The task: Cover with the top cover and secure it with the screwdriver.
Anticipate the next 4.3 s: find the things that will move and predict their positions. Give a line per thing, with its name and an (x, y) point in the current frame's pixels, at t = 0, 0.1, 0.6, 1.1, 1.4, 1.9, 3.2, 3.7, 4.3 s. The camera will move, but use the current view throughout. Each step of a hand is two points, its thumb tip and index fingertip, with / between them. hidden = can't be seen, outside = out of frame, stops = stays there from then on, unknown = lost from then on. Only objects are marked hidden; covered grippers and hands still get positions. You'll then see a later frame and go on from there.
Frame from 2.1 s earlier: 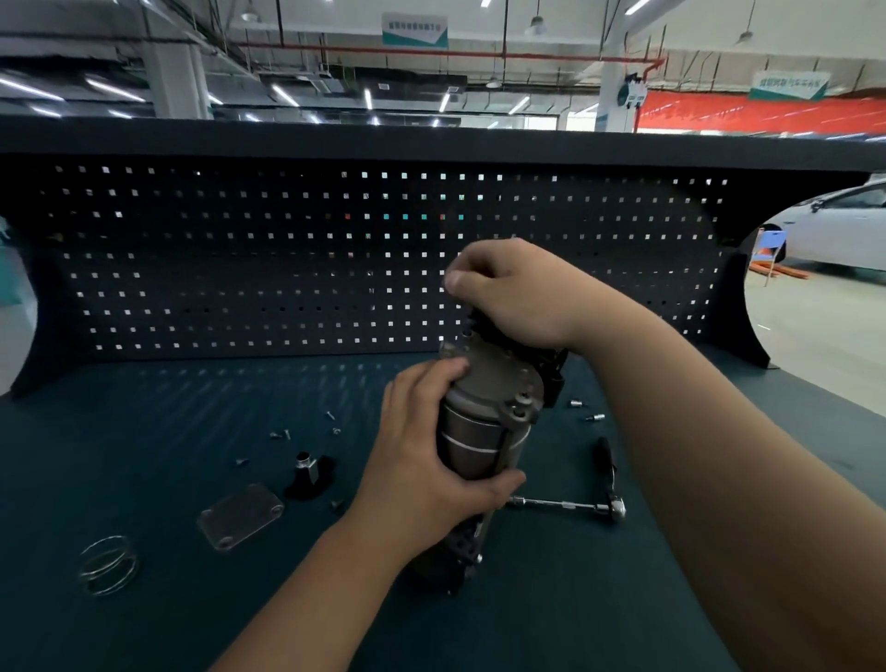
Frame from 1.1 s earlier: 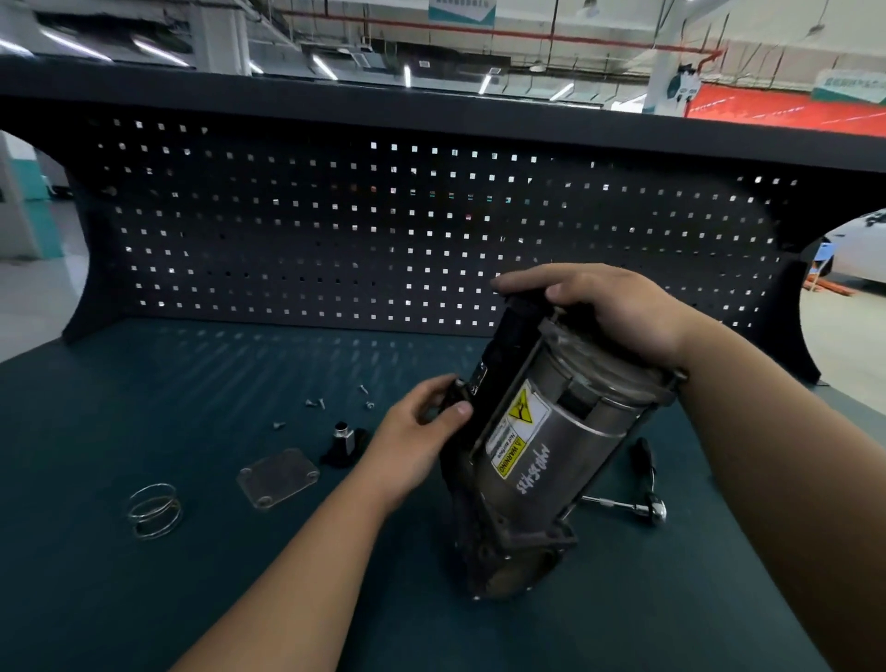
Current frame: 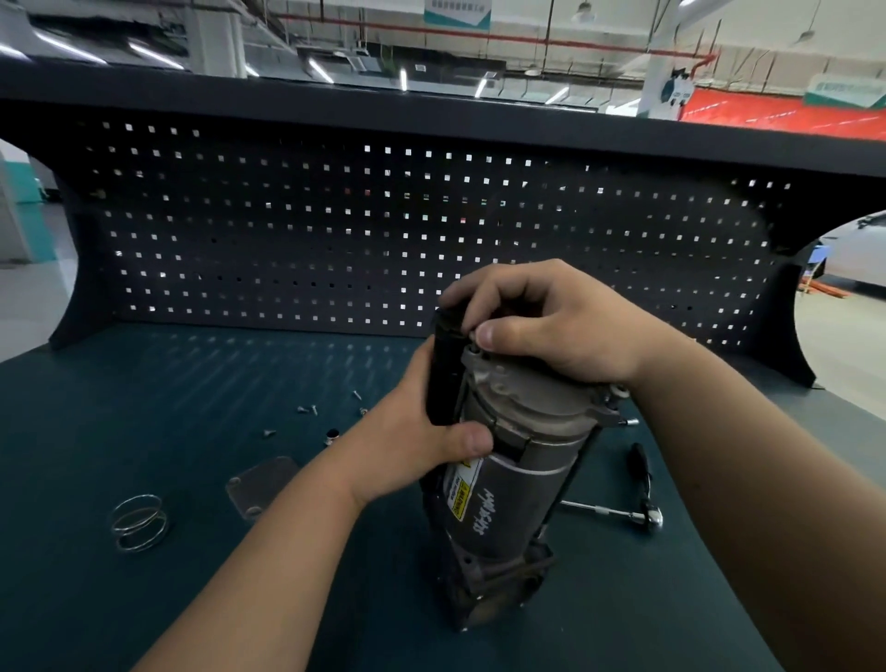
grey cylindrical air compressor with yellow warning label: (505, 471) (504, 473) (486, 475) (487, 476) (490, 476) (494, 477) (430, 461) (438, 484) (410, 480)
left hand: (498, 439)/(466, 333) (489, 438)/(462, 328) (477, 437)/(448, 348) (481, 425)/(442, 343) (478, 421)/(437, 354) (485, 412)/(441, 356) (460, 295)/(457, 354) (513, 341)/(468, 389) (449, 534)/(418, 413)
right hand: (469, 343)/(465, 338) (460, 339)/(448, 338) (424, 315)/(470, 325) (564, 374)/(544, 330) (532, 353)/(555, 369) (536, 363)/(551, 352) (551, 433)/(523, 369) (510, 434)/(514, 377) (483, 430)/(504, 433)

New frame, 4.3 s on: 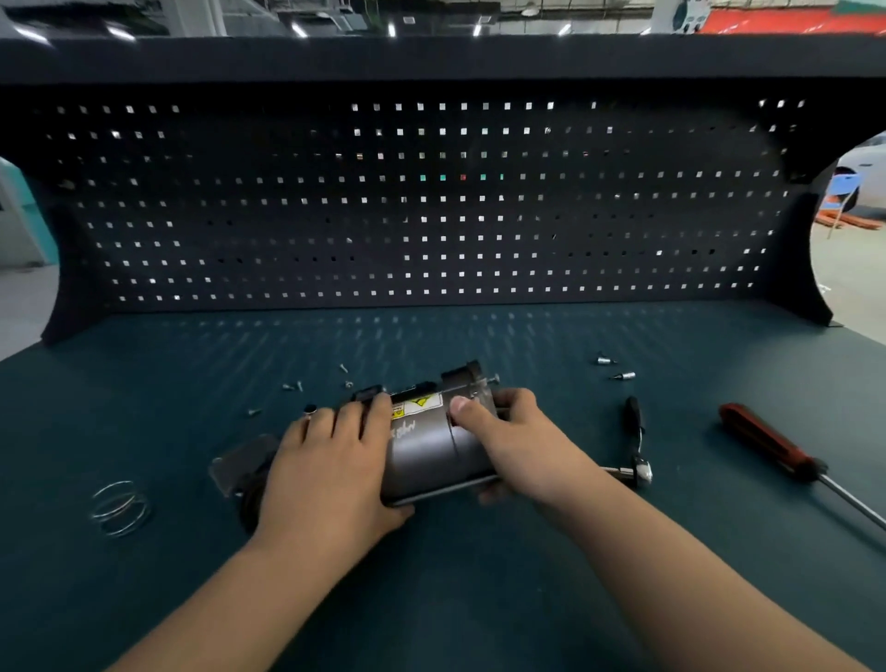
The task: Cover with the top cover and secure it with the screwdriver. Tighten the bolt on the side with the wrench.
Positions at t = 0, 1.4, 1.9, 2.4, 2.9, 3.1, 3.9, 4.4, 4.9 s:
grey cylindrical air compressor with yellow warning label: (381, 450) (351, 454) (340, 448) (339, 449) (339, 446) (328, 434) (314, 428) stops
black-handled ratchet wrench with extension bar: (638, 468) (614, 454) (631, 426) (647, 427) (616, 440) (593, 406) (555, 382) (554, 390) (560, 394)
left hand: (423, 501)/(386, 382) (391, 494)/(367, 390) (490, 430)/(483, 405) (489, 423)/(490, 410) (507, 422)/(498, 412) (482, 398)/(476, 394) (466, 393)/(458, 383) (464, 387)/(453, 389) (469, 396)/(460, 386)
right hand: (451, 395)/(482, 396) (597, 414)/(598, 420) (618, 386)/(610, 387) (630, 381)/(628, 387) (595, 390)/(586, 403) (578, 390)/(565, 379) (553, 361)/(555, 407) (543, 406)/(534, 390) (554, 367)/(546, 405)

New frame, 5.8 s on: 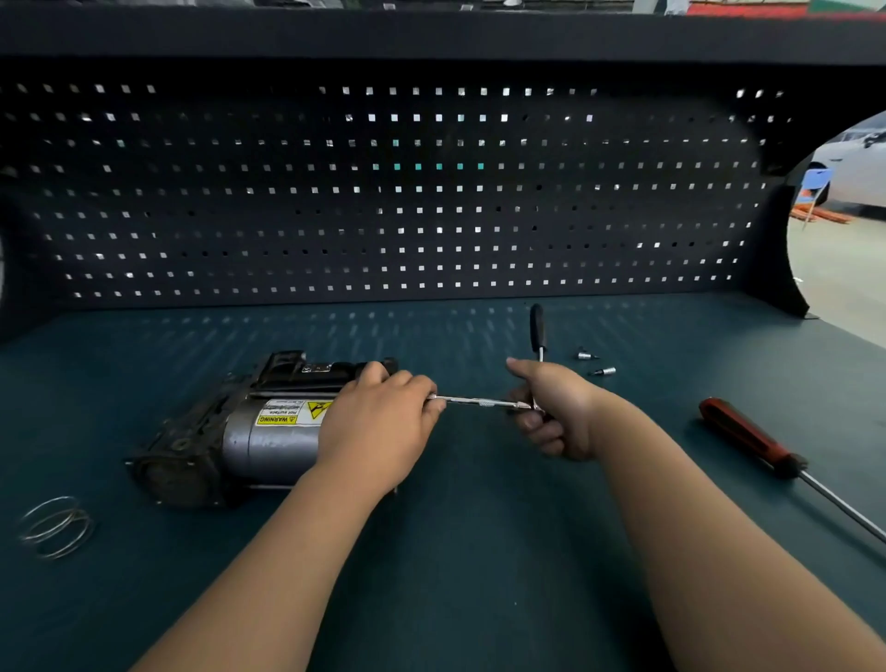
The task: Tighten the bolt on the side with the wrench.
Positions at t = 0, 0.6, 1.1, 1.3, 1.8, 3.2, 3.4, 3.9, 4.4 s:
right hand: (506, 358)/(513, 404) (502, 371)/(508, 373) (504, 354)/(501, 402) (502, 354)/(504, 400) (508, 363)/(498, 392) (500, 379)/(499, 416) (500, 379)/(501, 416) (504, 367)/(498, 409) (501, 374)/(494, 409)

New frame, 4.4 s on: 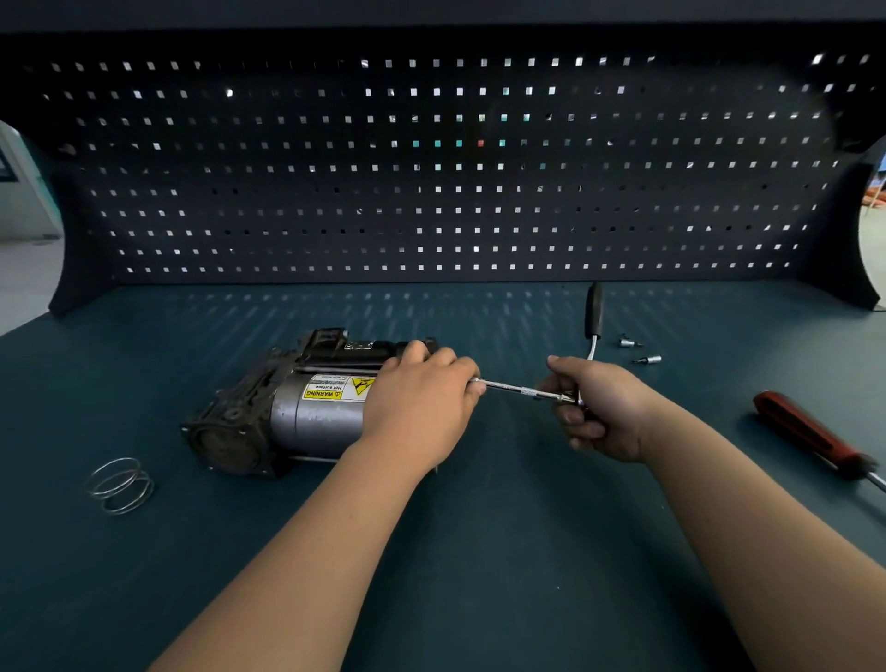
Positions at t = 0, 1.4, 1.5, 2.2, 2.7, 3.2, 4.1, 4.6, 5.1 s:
black-handled ratchet wrench with extension bar: (580, 392) (588, 384) (581, 388) (584, 370) (580, 370) (585, 383) (591, 391) (576, 395) (589, 401)
right hand: (545, 358)/(536, 394) (570, 393)/(563, 388) (571, 376)/(559, 395) (565, 381)/(558, 358) (573, 342)/(560, 377) (562, 394)/(555, 370) (563, 401)/(553, 369) (560, 371)/(555, 419) (554, 394)/(555, 398)

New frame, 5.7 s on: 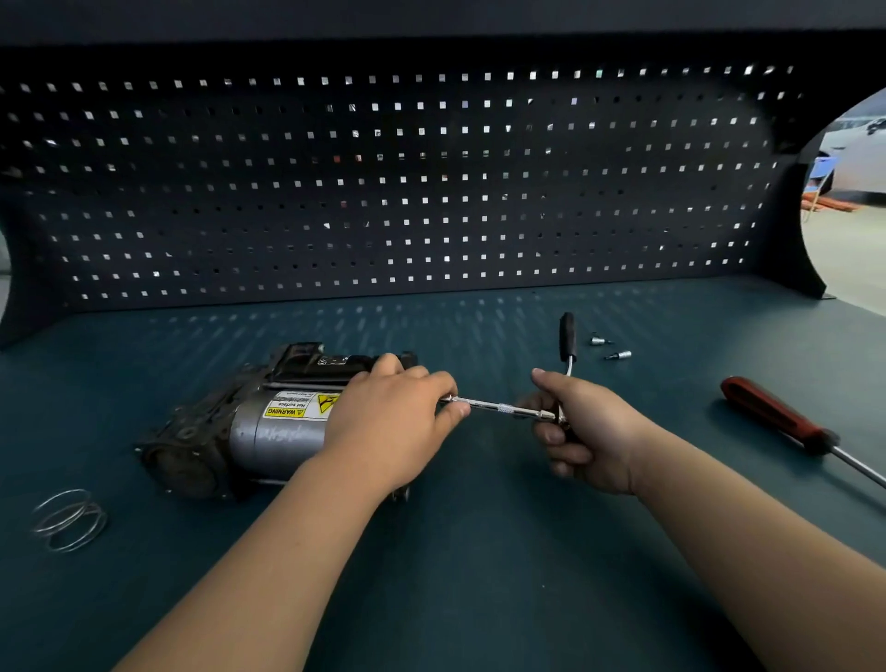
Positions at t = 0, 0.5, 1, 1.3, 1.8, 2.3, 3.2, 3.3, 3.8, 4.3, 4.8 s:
black-handled ratchet wrench with extension bar: (562, 407) (566, 420) (563, 411) (567, 424) (564, 407) (569, 430) (569, 434) (569, 434) (566, 408) (564, 435) (564, 412)
right hand: (529, 370)/(518, 410) (525, 400)/(521, 406) (526, 372)/(510, 416) (523, 407)/(521, 414) (530, 359)/(505, 417) (519, 415)/(519, 410) (520, 419)/(521, 412) (517, 413)/(517, 410) (531, 357)/(500, 418) (519, 419)/(519, 419) (531, 359)/(503, 415)

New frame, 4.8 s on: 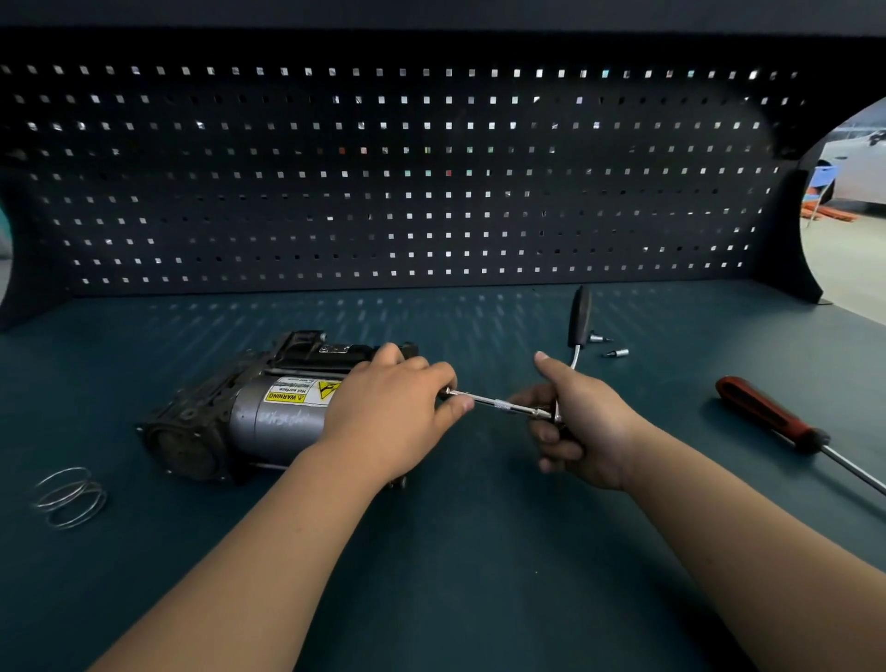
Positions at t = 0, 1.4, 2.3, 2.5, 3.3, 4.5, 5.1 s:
right hand: (530, 352)/(501, 406) (527, 354)/(509, 394) (515, 397)/(514, 397) (520, 364)/(513, 395) (516, 389)/(514, 392) (532, 351)/(506, 394) (523, 372)/(524, 397)

